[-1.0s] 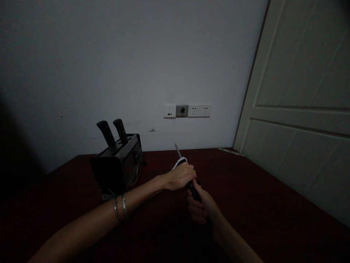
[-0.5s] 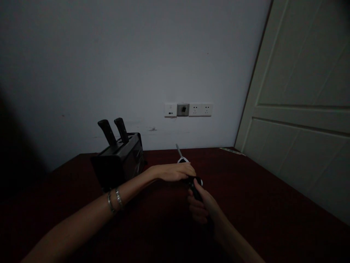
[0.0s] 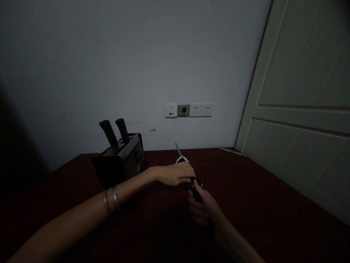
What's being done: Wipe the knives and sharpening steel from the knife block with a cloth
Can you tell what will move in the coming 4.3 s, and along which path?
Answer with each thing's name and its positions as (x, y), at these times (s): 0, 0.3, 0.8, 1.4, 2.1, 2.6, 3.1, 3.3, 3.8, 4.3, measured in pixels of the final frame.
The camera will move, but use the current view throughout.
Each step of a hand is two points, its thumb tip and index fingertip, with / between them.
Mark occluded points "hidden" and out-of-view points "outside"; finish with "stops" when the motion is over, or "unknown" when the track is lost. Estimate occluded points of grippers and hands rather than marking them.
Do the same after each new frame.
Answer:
sharpening steel with black handle: (191, 185) (191, 184) (190, 179) (187, 179) (184, 177) (186, 175) (185, 178) (189, 177) (188, 176) (185, 179)
black cloth with white edge: (183, 161) (183, 160) (182, 154) (179, 144) (161, 137) (163, 146) (163, 147) (163, 147) (164, 148) (169, 133)
left hand: (193, 183)/(197, 187) (191, 180)/(196, 184) (184, 157)/(183, 161) (179, 144)/(176, 146) (157, 133)/(158, 137) (160, 141)/(161, 146) (160, 143)/(162, 147) (160, 143)/(161, 149) (160, 144)/(162, 147) (166, 132)/(169, 132)
right hand: (194, 177)/(189, 194) (193, 176)/(189, 194) (193, 177)/(189, 195) (191, 179)/(188, 199) (190, 183)/(182, 198) (189, 182)/(185, 190) (183, 186)/(188, 195) (193, 179)/(186, 193) (191, 181)/(188, 194) (188, 183)/(186, 197)

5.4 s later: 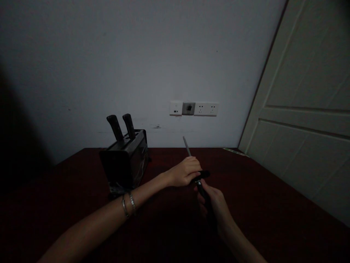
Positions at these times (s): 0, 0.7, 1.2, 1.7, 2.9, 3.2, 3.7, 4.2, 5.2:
sharpening steel with black handle: (199, 186) (197, 183) (198, 180) (195, 179) (191, 170) (191, 171) (196, 169) (195, 166) (195, 169)
black cloth with white edge: (200, 175) (197, 181) (199, 173) (188, 148) (176, 177) (174, 179) (177, 182) (185, 181) (198, 195)
left hand: (201, 174)/(201, 178) (194, 180)/(205, 179) (195, 172)/(202, 171) (184, 148)/(192, 148) (178, 167)/(179, 170) (174, 165)/(175, 171) (182, 175)/(179, 171) (182, 182)/(189, 174) (192, 198)/(204, 193)
right hand: (200, 179)/(195, 190) (201, 184)/(197, 191) (200, 182)/(196, 191) (198, 184)/(194, 195) (195, 193)/(192, 201) (196, 193)/(194, 199) (199, 189)/(196, 194) (200, 198)/(196, 189) (201, 200)/(196, 193)

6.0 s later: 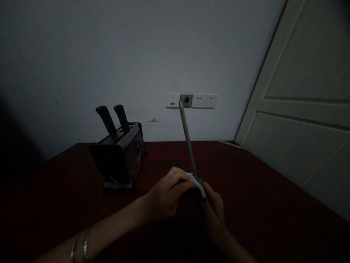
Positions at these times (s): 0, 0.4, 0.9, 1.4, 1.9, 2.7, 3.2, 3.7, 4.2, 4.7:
sharpening steel with black handle: (192, 161) (191, 161) (190, 162) (192, 163) (188, 164) (195, 163) (193, 163) (188, 166) (200, 161) (188, 165)
black cloth with white edge: (194, 188) (197, 187) (192, 188) (177, 180) (188, 187) (174, 175) (179, 179) (185, 186) (176, 174) (186, 186)
left hand: (185, 193)/(199, 186) (191, 195)/(201, 184) (186, 191)/(198, 186) (176, 176)/(185, 171) (184, 190)/(196, 187) (173, 167)/(176, 163) (180, 175)/(187, 172) (184, 185)/(194, 182) (175, 169)/(180, 166) (185, 186)/(195, 181)
right hand: (199, 193)/(191, 184) (198, 191)/(190, 187) (199, 195)/(193, 185) (201, 192)/(193, 186) (198, 193)/(194, 185) (189, 187)/(195, 192) (190, 187)/(186, 189) (189, 188)/(184, 188) (196, 183)/(192, 180) (187, 189)/(192, 191)

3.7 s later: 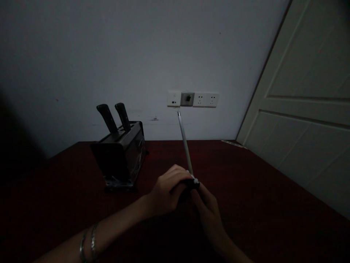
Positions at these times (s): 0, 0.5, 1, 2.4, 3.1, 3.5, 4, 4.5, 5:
sharpening steel with black handle: (190, 165) (202, 161) (189, 164) (189, 165) (188, 174) (189, 166) (190, 166) (192, 163) (190, 161)
black cloth with white edge: (187, 186) (177, 174) (188, 185) (184, 189) (175, 175) (184, 186) (181, 186) (170, 172) (179, 182)
left hand: (186, 185)/(196, 182) (176, 168)/(181, 165) (186, 186)/(197, 181) (182, 186)/(190, 179) (173, 170)/(179, 165) (183, 188)/(192, 182) (182, 184)/(189, 182) (168, 166)/(173, 161) (179, 181)/(188, 175)
right hand: (191, 188)/(186, 187) (198, 183)/(193, 179) (189, 188)/(193, 190) (193, 187)/(191, 196) (190, 186)/(188, 197) (190, 189)/(190, 192) (194, 188)/(192, 194) (186, 189)/(193, 192) (187, 189)/(185, 181)

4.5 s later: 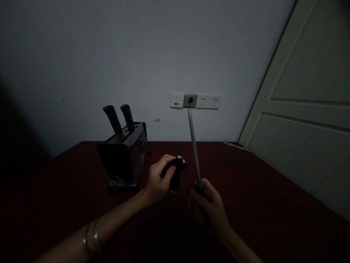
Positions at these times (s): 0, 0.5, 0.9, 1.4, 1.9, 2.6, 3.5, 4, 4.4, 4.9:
sharpening steel with black handle: (196, 164) (194, 162) (191, 165) (193, 165) (200, 166) (190, 170) (188, 169) (201, 164) (205, 163) (200, 166)
black cloth with white edge: (175, 172) (184, 183) (186, 184) (183, 185) (175, 170) (185, 188) (183, 191) (178, 181) (189, 212) (183, 212)
left hand: (173, 166)/(178, 162) (184, 181)/(193, 176) (186, 185)/(195, 180) (185, 182)/(192, 178) (173, 164)/(176, 159) (186, 183)/(190, 179) (183, 188)/(190, 184) (179, 177)/(185, 173) (189, 223)/(202, 217) (205, 258)/(208, 211)
right hand: (191, 190)/(197, 193) (192, 189)/(189, 182) (191, 189)/(190, 186) (194, 189)/(191, 191) (194, 184)/(196, 187) (192, 190)/(194, 195) (193, 195)/(191, 196) (201, 185)/(201, 190) (204, 183)/(205, 188) (201, 184)/(201, 190)

